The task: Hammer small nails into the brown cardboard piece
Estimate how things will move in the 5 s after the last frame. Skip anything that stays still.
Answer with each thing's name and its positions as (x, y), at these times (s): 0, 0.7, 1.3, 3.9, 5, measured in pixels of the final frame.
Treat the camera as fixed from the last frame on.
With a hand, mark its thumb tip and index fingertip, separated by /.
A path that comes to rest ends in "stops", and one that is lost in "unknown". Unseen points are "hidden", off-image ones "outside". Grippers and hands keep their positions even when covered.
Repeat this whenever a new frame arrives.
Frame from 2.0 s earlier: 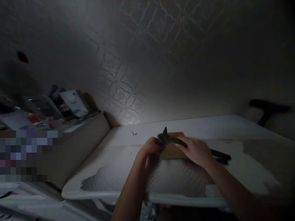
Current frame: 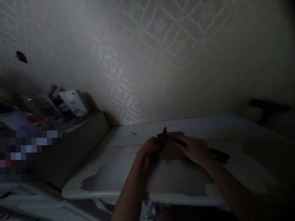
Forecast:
dark long-handled hammer: (184, 144) (187, 144) (190, 141) (200, 147) (200, 147)
left hand: (162, 149)/(161, 150) (161, 149)/(162, 150) (162, 149)/(165, 147) (155, 136)/(156, 135) (133, 134)/(132, 134)
right hand: (178, 144)/(176, 139) (180, 143)/(179, 139) (183, 141)/(182, 135) (181, 143)/(180, 136) (171, 143)/(171, 145)

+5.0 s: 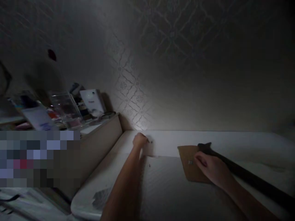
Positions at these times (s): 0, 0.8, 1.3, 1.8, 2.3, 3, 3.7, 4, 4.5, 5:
dark long-handled hammer: (235, 169) (235, 169) (235, 169) (235, 169) (235, 169) (242, 163) (231, 160) stops
small metal nail: (148, 141) (180, 147) (193, 154) (193, 155) (193, 161) (192, 159) (190, 159) stops
left hand: (147, 141)/(146, 140) (179, 147)/(181, 147) (192, 152)/(192, 152) (192, 158)/(193, 159) (193, 161)/(193, 161) (191, 165)/(192, 161) (190, 163)/(188, 154) (190, 163)/(188, 154) (190, 163)/(188, 153) (199, 174)/(177, 149)
right hand: (196, 159)/(195, 161) (196, 158)/(195, 159) (197, 157)/(194, 159) (197, 155)/(195, 158) (205, 153)/(201, 153) (220, 154)/(221, 151) (214, 157)/(208, 150) stops

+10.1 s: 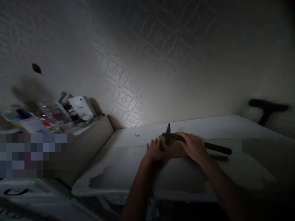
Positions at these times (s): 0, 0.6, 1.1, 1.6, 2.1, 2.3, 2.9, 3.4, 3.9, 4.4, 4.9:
dark long-handled hammer: (191, 141) (194, 141) (203, 146) (204, 147) (203, 146) (200, 142) (202, 144) stops
small metal nail: (136, 135) (136, 135) (136, 135) (136, 135) (136, 135) (136, 135) (136, 135) (137, 136) (137, 136) (143, 129) (168, 140)
right hand: (182, 141)/(178, 136) (184, 139)/(181, 135) (190, 140)/(192, 140) (188, 139)/(191, 136) (195, 142)/(196, 143) (191, 139)/(194, 140) (181, 145)/(178, 140) (181, 146)/(176, 143) stops

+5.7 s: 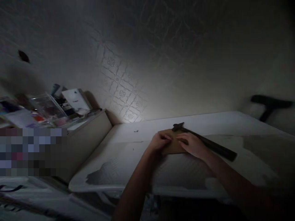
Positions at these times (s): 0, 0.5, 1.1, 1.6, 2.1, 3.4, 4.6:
dark long-handled hammer: (202, 140) (200, 138) (200, 134) (195, 133) (193, 135) stops
brown cardboard piece: (174, 143) (174, 143) (177, 142) (177, 141) (173, 137) hidden (174, 138)
left hand: (170, 142)/(172, 142) (170, 143)/(171, 142) (170, 146)/(170, 141) (170, 154)/(166, 135) (169, 149)/(164, 135) unknown
right hand: (180, 141)/(176, 140) (193, 135)/(198, 131) (196, 134)/(198, 133) (193, 134)/(193, 131) (189, 136)/(190, 134) stops

